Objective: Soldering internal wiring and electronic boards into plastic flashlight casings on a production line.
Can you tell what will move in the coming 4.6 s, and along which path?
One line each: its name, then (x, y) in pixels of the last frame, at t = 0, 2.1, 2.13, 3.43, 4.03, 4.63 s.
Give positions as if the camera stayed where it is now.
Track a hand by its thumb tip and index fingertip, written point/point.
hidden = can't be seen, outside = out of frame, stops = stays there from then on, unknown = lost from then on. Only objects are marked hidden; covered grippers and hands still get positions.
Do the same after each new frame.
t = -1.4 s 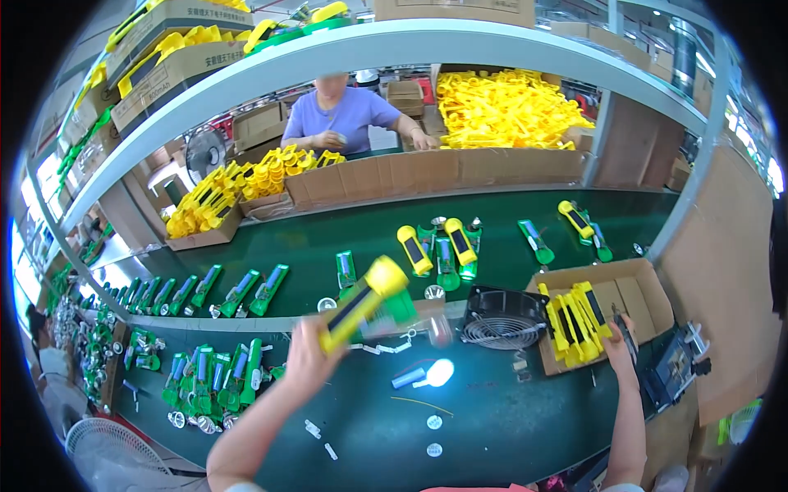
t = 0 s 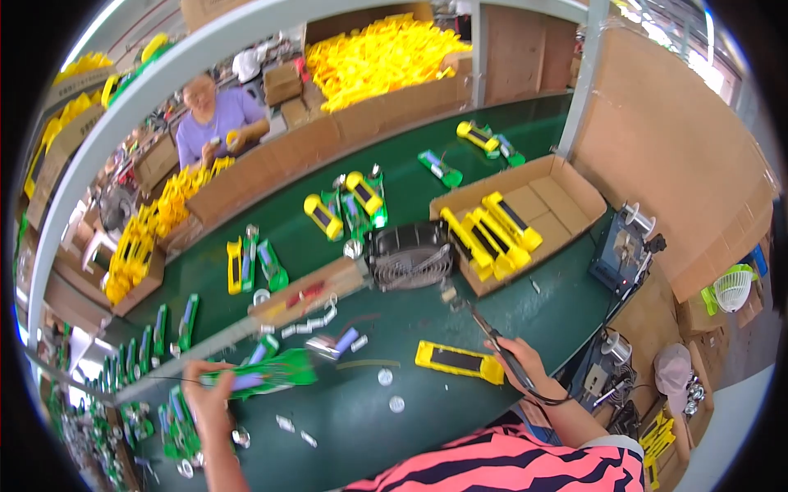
soldering iron: (507, 357) (463, 381) (463, 381) (483, 387) stops
yellow flashlight casing: (459, 360) (414, 401) (414, 401) (422, 399) stops
green casing with battery and board: (262, 375) (406, 427) stops
left hand: (228, 375)/(217, 375) (390, 406)/(392, 408) (390, 407)/(392, 408) (386, 408)/(387, 409) (409, 413)/(396, 402) (417, 428)/(421, 417)
right hand: (500, 358)/(493, 342) (444, 391)/(443, 386) (444, 391)/(443, 386) (467, 403)/(469, 373) stops

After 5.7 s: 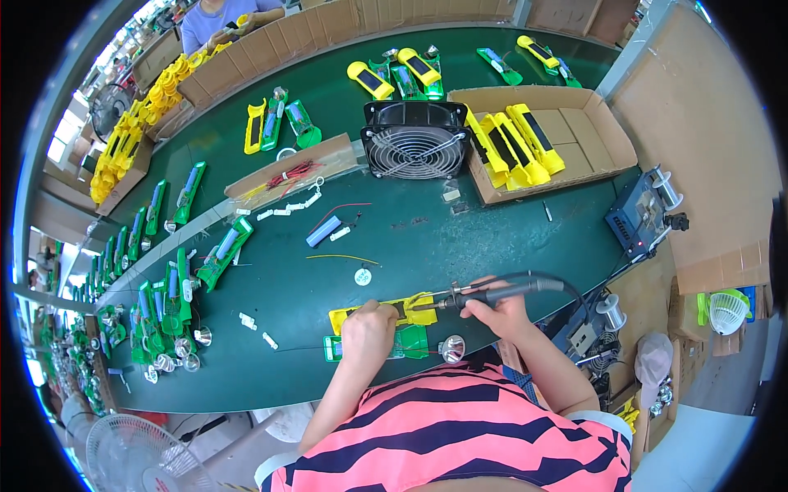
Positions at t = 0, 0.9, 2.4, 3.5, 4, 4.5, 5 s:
soldering iron: (483, 295) (478, 295) (481, 345) (482, 340) (489, 340) (486, 348) (493, 344)
yellow flashlight casing: (384, 315) (384, 315) (389, 290) stops
green casing with battery and board: (377, 346) (377, 346) (386, 325) stops
left hand: (391, 318)/(391, 316) (392, 318)/(392, 318) (389, 343)/(392, 335) (393, 336)/(389, 336) (391, 333)/(389, 330) (347, 345)/(337, 358) (360, 343)/(348, 357)
right hand: (464, 307)/(463, 296) (462, 303)/(459, 296) (454, 346)/(456, 333) (461, 341)/(465, 330) (469, 340)/(473, 333) (466, 346)/(470, 336) (472, 343)/(478, 336)

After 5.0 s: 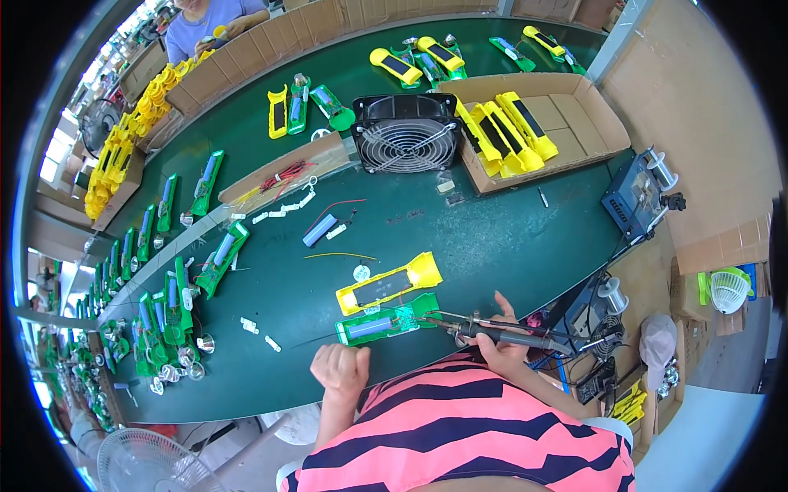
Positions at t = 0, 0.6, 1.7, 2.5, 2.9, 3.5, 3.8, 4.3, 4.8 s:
soldering iron: (495, 333) (491, 333) (489, 330) (517, 310) (566, 264) (589, 164) (573, 164) (568, 165) (599, 168)
yellow flashlight casing: (388, 285) (388, 285) (388, 285) (389, 285) (382, 309) (156, 153) (205, 135) (218, 133) (218, 133)
green casing with battery and board: (388, 321) (390, 320) (391, 322) (393, 319) (402, 317) (164, 171) (216, 134) (228, 134) (228, 134)
yellow flashlight casing: (512, 137) (512, 137) (512, 137) (512, 137) (512, 137) (512, 137) (511, 137) (513, 136) (534, 132)
green casing with battery and board: (166, 202) (166, 202) (166, 202) (166, 202) (166, 202) (166, 202) (166, 202) (170, 172) (156, 255)
left hand: (362, 341)/(351, 356) (391, 343)/(396, 332) (396, 346)/(404, 328) (348, 299)/(340, 272) (373, 344)/(353, 334) (153, 180)/(141, 162) (209, 159)/(192, 161) (194, 183)/(182, 175) (173, 261)/(166, 260)
right hand: (474, 334)/(480, 327) (471, 334)/(476, 323) (468, 332)/(472, 327) (503, 312)/(509, 298) (553, 261)/(561, 247) (559, 170)/(577, 144) (550, 177)/(564, 146) (543, 175)/(553, 140) (564, 179)/(582, 144)

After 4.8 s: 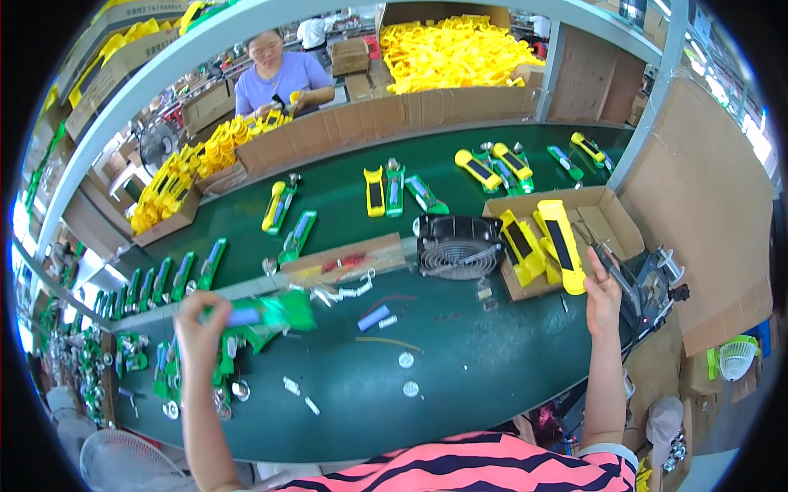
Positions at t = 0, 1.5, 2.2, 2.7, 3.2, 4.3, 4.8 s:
soldering iron: (612, 271) (481, 382) (478, 382) (500, 390) (503, 395) (500, 394) (508, 388)
yellow flashlight casing: (560, 246) (434, 391) (433, 391) (439, 391) (442, 391) (442, 389) (421, 391)
green casing with battery and board: (261, 315) (430, 413) stops
left hand: (228, 312)/(221, 309) (403, 392)/(403, 393) (405, 391)/(403, 392) (404, 393)/(405, 394) (401, 396)/(403, 396) (437, 410)/(439, 403) (425, 396)/(426, 394)
right hand: (582, 283)/(599, 251) (469, 386)/(469, 381) (463, 388)/(462, 381) (485, 393)/(486, 382) (484, 409)/(486, 383) (480, 405)/(489, 373) (485, 395)/(489, 381)

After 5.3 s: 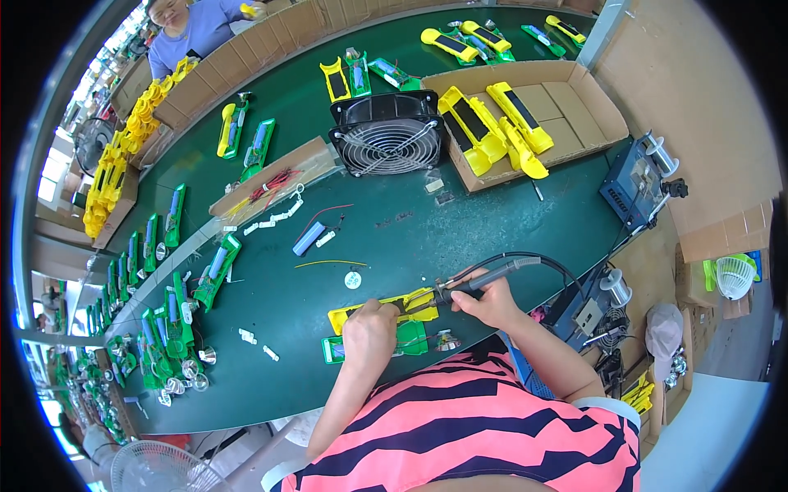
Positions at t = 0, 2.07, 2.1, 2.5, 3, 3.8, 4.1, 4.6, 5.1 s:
soldering iron: (474, 284) (481, 327) (480, 327) (478, 327) (492, 323) (487, 326) (485, 325) (481, 323) (493, 316)
yellow flashlight casing: (384, 311) (386, 287) stops
green casing with battery and board: (374, 344) (379, 324) stops
left hand: (391, 316)/(392, 314) (387, 334)/(384, 332) (387, 334)/(384, 332) (387, 333)/(384, 331) (386, 332)/(383, 328) (389, 341)/(393, 335) stops
right hand: (452, 296)/(449, 287) (459, 329)/(463, 319) (458, 329)/(462, 319) (458, 330)/(461, 320) (468, 325)/(472, 312) (465, 330)/(468, 320) (466, 329)/(467, 319) (457, 328)/(461, 319) (473, 319)/(476, 308)

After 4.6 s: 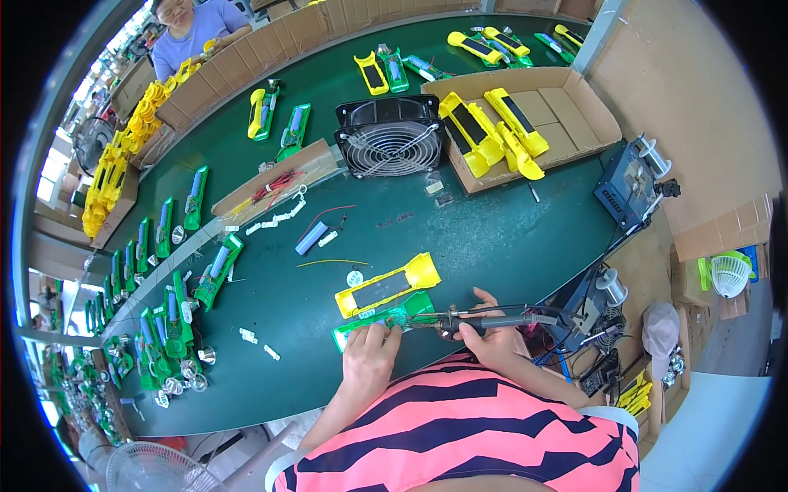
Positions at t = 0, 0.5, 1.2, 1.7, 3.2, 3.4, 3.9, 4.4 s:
soldering iron: (480, 322) (492, 315) (551, 245) (545, 169) (477, 294) (479, 296) (477, 304) (466, 310)
yellow flashlight casing: (387, 287) (387, 287) (375, 293) (264, 213) (244, 144) stops
green casing with battery and board: (384, 321) (382, 324) (385, 323) (291, 221) (258, 145) stops
yellow flashlight casing: (469, 129) (469, 129) (469, 129) (469, 129) (432, 264) (435, 265) (421, 281) (407, 313)
green casing with battery and board: (219, 268) (219, 268) (219, 268) (219, 268) (358, 335) (391, 340) stops
left hand: (390, 344)/(394, 330) (391, 344)/(394, 332) (334, 324)/(332, 305) (278, 262)/(251, 242) (327, 322)/(309, 323) (360, 335)/(353, 327) (397, 320)/(399, 316) (364, 321)/(368, 319)
right hand: (457, 328)/(460, 319) (472, 318)/(474, 307) (532, 241)/(545, 219) (522, 178)/(545, 150) (471, 295)/(467, 274) (470, 296)/(470, 278) (464, 304)/(462, 287) (445, 319)/(444, 302)

